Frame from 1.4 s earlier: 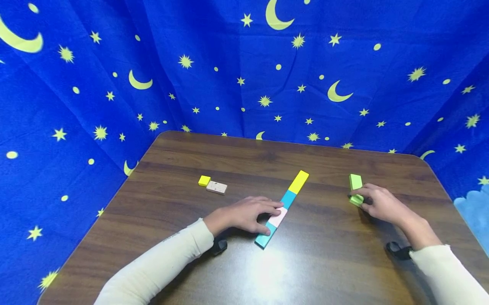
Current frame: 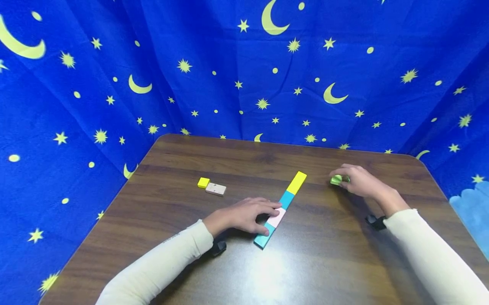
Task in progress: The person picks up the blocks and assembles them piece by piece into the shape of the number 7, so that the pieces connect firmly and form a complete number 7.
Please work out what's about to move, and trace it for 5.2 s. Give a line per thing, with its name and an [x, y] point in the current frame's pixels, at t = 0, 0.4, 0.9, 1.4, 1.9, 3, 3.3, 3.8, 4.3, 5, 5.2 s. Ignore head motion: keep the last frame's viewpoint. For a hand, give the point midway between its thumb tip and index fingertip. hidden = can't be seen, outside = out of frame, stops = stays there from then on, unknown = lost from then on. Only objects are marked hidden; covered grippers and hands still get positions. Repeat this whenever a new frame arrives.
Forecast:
small green square block: [336, 180] [332, 177] [327, 174] [316, 171] [310, 170] [304, 169] stops
right hand: [334, 180] [330, 177] [325, 174] [314, 170] [307, 168] [303, 167] [302, 167] [302, 167] [302, 166] [324, 165] [329, 167]

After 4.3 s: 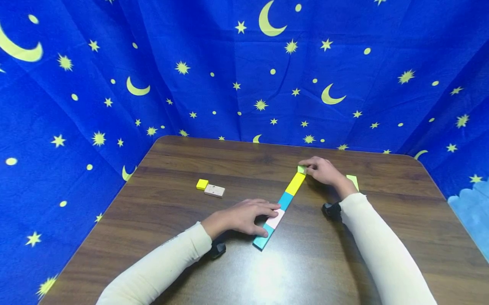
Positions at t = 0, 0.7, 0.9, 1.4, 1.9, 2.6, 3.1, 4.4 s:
green rectangular block: [353, 182] [353, 182] [353, 182] [352, 185] [351, 185] [349, 186] [349, 186] [306, 162]
right hand: [301, 167] [323, 166] [328, 168] [348, 178] [348, 185] [345, 185] [344, 184] [304, 160]

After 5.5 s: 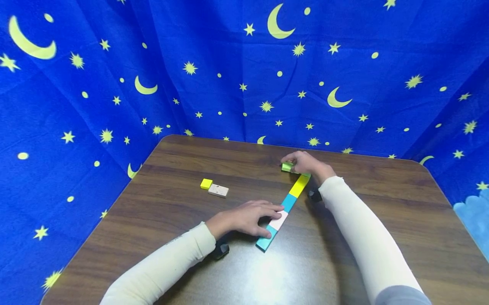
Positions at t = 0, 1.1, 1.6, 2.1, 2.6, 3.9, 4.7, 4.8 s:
right hand: [285, 165] [289, 168] [291, 168] [292, 168] [294, 167] [303, 172] [298, 175] [298, 175]

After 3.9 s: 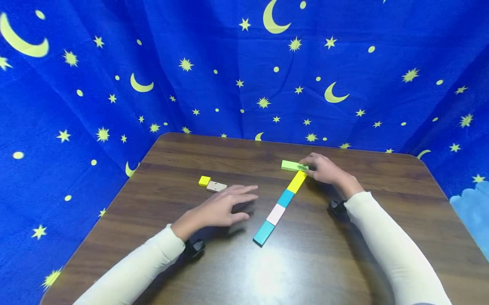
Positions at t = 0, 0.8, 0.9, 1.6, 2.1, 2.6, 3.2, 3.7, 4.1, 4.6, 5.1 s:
natural wood rectangular block: [216, 186] [216, 186] [216, 186] [217, 187] [218, 188] [218, 188] [219, 187] [223, 185] [239, 176] [249, 169] [263, 166]
left hand: [252, 208] [241, 211] [242, 209] [233, 191] [217, 185] [217, 186] [219, 188] [223, 186] [238, 176] [249, 169] [260, 166]

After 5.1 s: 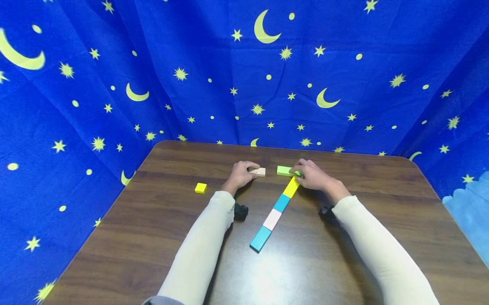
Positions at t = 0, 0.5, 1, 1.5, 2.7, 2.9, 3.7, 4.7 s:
natural wood rectangular block: [258, 171] [263, 169] [269, 169] stops
left hand: [256, 171] [260, 170] [265, 170] [267, 170] [267, 167] [261, 163] [215, 179] [200, 189]

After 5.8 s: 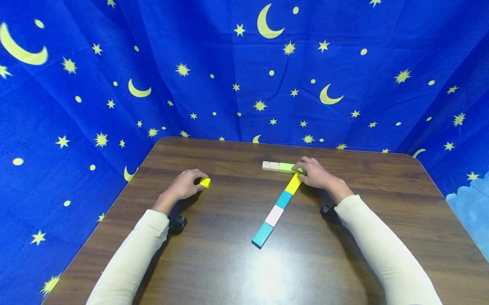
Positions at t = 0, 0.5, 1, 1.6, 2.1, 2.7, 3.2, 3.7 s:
small yellow square block: [205, 182] [206, 182] [212, 179] [234, 169] [249, 165] [257, 164] stops
left hand: [203, 182] [205, 181] [211, 179] [233, 169] [248, 165] [256, 163] stops

